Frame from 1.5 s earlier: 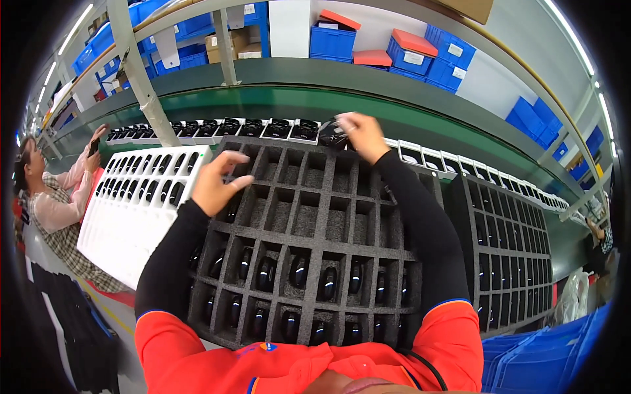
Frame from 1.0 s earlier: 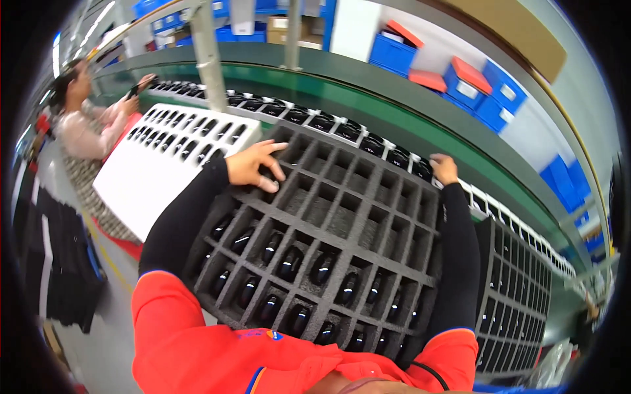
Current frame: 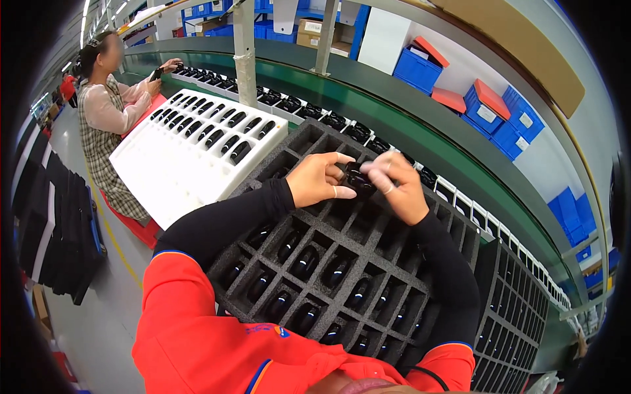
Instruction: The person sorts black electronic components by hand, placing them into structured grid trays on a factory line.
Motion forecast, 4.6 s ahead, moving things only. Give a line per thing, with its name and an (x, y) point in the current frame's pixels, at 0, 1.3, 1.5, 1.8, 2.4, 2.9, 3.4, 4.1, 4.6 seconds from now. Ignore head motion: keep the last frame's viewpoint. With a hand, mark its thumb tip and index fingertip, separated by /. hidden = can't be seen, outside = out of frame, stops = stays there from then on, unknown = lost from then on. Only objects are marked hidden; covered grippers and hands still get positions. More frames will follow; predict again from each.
black computer mouse: hidden (346, 151) (376, 166) (370, 175) (443, 168) (428, 173) hidden hidden hidden
black computer mouse: hidden hidden hidden hidden (279, 162) (277, 157) (352, 145) (376, 158) (419, 157)
left hand: (351, 195)/(355, 163) (349, 150)/(343, 134) (369, 183)/(377, 147) (368, 189)/(377, 158) (277, 178)/(288, 158) (273, 171)/(290, 153) (340, 135)/(343, 132) (368, 170)/(369, 140) (343, 167)/(345, 136)
right hand: (371, 176)/(365, 164) (394, 150)/(389, 141) (392, 162)/(386, 163) (385, 176)/(380, 167) (449, 165)/(449, 161) (438, 170)/(440, 161) (383, 160)/(385, 143) (385, 155)/(389, 149) (427, 150)/(426, 148)

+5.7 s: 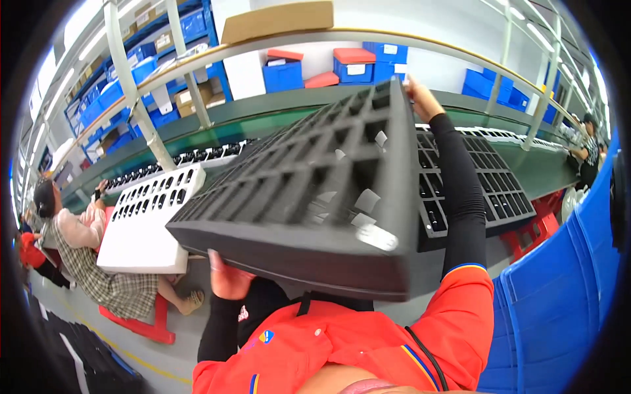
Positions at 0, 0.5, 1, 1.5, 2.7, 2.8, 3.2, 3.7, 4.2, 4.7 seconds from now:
dark grey foam grid tray: (311, 187) (261, 228) (248, 216) (251, 225) (256, 220) stops
black computer mouse: hidden hidden hidden (191, 195) (217, 153) (215, 152) (232, 147) (254, 149) hidden hidden
black computer mouse: (326, 243) (326, 243) (326, 243) (326, 243) (326, 243) (326, 243) (326, 243) (215, 160) (225, 158) (259, 150)
left hand: (204, 256)/(224, 242) (161, 210)/(174, 199) (169, 211)/(162, 205) (191, 211)/(173, 217) (215, 160)/(212, 148) (215, 160)/(212, 148) (215, 175)/(214, 163) (215, 162)/(217, 154) (224, 162)/(221, 153) (227, 189)/(227, 178)
right hand: (397, 74)/(389, 88) (127, 267)/(90, 218) (249, 154)/(253, 144) (245, 165)/(246, 159) (219, 146)/(220, 146) (217, 147)/(217, 144) (234, 142)/(234, 141) (256, 140)/(255, 137) (221, 147)/(220, 148) (262, 141)/(262, 140)

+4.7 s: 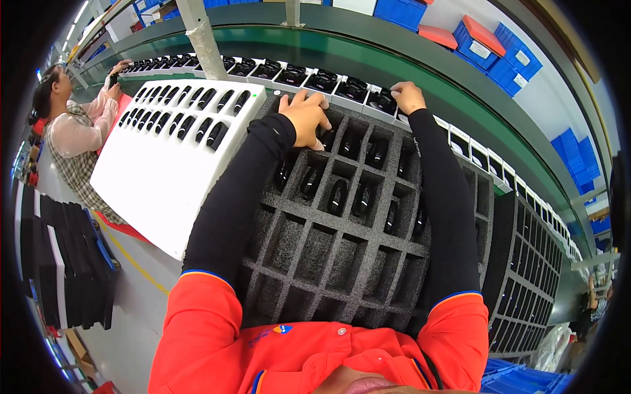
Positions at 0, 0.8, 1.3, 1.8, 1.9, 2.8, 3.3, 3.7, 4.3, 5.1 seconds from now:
black computer mouse: (326, 137) (337, 93) (366, 89) (377, 99) (377, 99) hidden hidden hidden hidden hidden
black computer mouse: (350, 145) (350, 145) (350, 145) (354, 146) (353, 141) (351, 92) (351, 85) (374, 85) hidden hidden
black computer mouse: (376, 154) (376, 154) (376, 154) (376, 154) (376, 154) (376, 154) (376, 154) (376, 154) (374, 105) (333, 85)
left hand: (316, 149)/(323, 129) (330, 95)/(325, 73) (350, 122)/(346, 99) (354, 149)/(355, 133) (356, 138)/(356, 127) (342, 84)/(341, 69) (338, 87)/(332, 68) (373, 143)/(373, 123) (370, 115)/(369, 104) (313, 98)/(311, 76)
right hand: (393, 91)/(392, 88) (343, 81)/(341, 80) (372, 82)/(369, 80) (388, 82)/(387, 77) (377, 72)/(372, 73) (354, 69)/(348, 71) (353, 73)/(349, 70) (379, 77)/(379, 74) (367, 72)/(365, 67) (345, 70)/(339, 69)

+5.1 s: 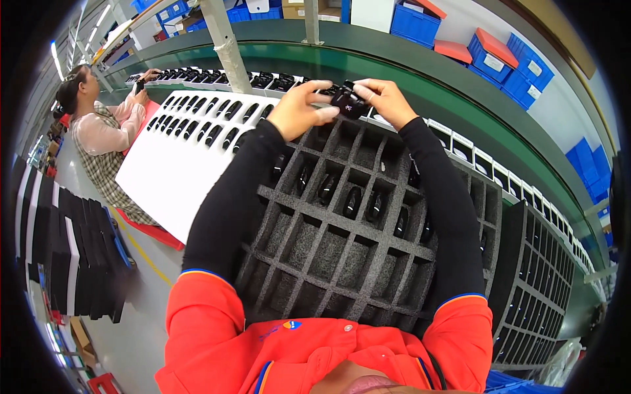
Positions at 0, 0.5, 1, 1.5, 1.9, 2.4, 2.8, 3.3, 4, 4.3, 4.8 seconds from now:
black computer mouse: (349, 101) (376, 109) hidden hidden hidden hidden hidden hidden hidden hidden hidden
black computer mouse: hidden (270, 165) (324, 128) (362, 96) (383, 108) hidden hidden hidden hidden hidden hidden
black computer mouse: (303, 179) (303, 179) (303, 179) (301, 175) (309, 143) (330, 128) (361, 100) (387, 108) hidden hidden hidden
black computer mouse: (326, 188) (326, 188) (326, 188) (326, 188) (326, 188) (326, 188) (327, 185) (346, 126) (347, 115) (393, 112) hidden
black computer mouse: (352, 202) (352, 202) (352, 202) (352, 202) (352, 202) (352, 202) (352, 202) (352, 202) (352, 202) (357, 195) (372, 114)
left hand: (332, 113)/(330, 93) (271, 175)/(277, 152) (313, 139)/(314, 109) (295, 181)/(307, 150) (302, 149)/(312, 128) (319, 136)/(319, 106) (329, 178)/(335, 146) (341, 129)/(351, 108) (338, 143)/(331, 105) (353, 203)/(364, 174) (368, 120)/(369, 96)
right hand: (360, 88)/(355, 87) (387, 102)/(386, 98) (324, 118)/(321, 113) (371, 86)/(368, 90) (393, 102)/(394, 98) (334, 119)/(329, 113) (374, 91)/(370, 89) (399, 97)/(397, 90) (353, 98)/(350, 96) (402, 103)/(402, 102) (374, 80)/(372, 79)

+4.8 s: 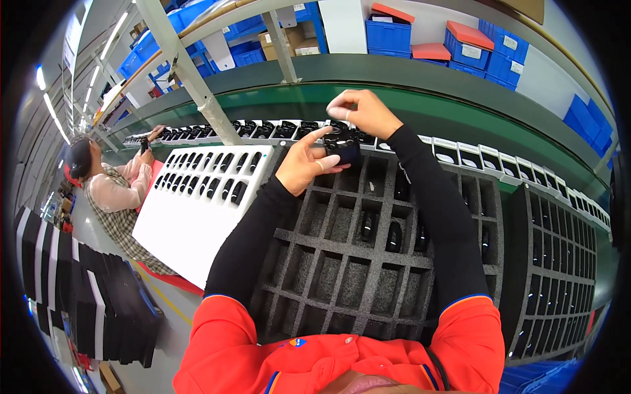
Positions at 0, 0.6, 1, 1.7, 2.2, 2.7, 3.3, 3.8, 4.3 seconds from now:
black computer mouse: (341, 147) (357, 132) (376, 136) hidden hidden hidden hidden hidden hidden
black computer mouse: (367, 226) (367, 226) (373, 223) (330, 138) (383, 127) hidden hidden hidden hidden
black computer mouse: (401, 186) (401, 186) (401, 186) (401, 186) (401, 186) (405, 155) (363, 125) (381, 132) hidden
black computer mouse: (393, 236) (393, 236) (393, 236) (393, 236) (393, 236) (393, 236) (393, 236) (396, 230) (359, 141)
left hand: (335, 155)/(335, 131) (352, 197)/(353, 169) (370, 231)/(371, 209) (321, 148)/(315, 127) (397, 188)/(396, 166) (396, 154)/(394, 139) (358, 132)/(352, 115) (397, 236)/(402, 213) (355, 148)/(359, 125)
right hand: (335, 114)/(336, 113) (364, 121)/(364, 120) (387, 126)/(387, 122) (328, 126)/(328, 125) (382, 120)/(383, 119) (372, 97)/(368, 105) (355, 115)/(357, 115) (381, 121)/(381, 119) (353, 100)/(349, 103)

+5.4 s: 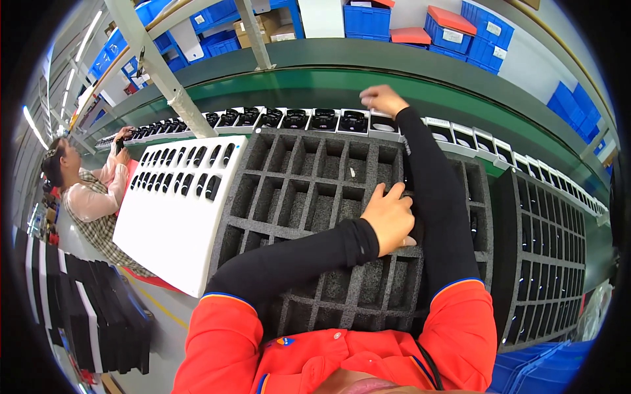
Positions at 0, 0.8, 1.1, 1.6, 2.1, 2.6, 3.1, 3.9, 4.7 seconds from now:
black computer mouse: (406, 223) (321, 124) (316, 123) (349, 120) (341, 114) (341, 114) hidden hidden hidden
black computer mouse: hidden hidden hidden hidden (397, 173) (400, 166) (311, 153) (296, 157) (286, 120)
black computer mouse: hidden hidden hidden hidden (453, 185) (456, 177) (342, 108) (311, 118) (326, 122)
left hand: (405, 239)/(401, 220) (319, 129)/(311, 113) (320, 133)/(313, 113) (338, 142)/(326, 122) (404, 177)/(402, 162) (400, 153)/(400, 150) (308, 108)/(330, 126) (311, 130)/(309, 110) (273, 112)/(282, 110)
right hand: (364, 100)/(361, 98) (324, 107)/(326, 107) (323, 104)/(317, 104) (356, 112)/(357, 107) (446, 169)/(445, 160) (456, 180)/(452, 161) (356, 113)/(343, 88) (327, 106)/(316, 95) (333, 114)/(329, 109)

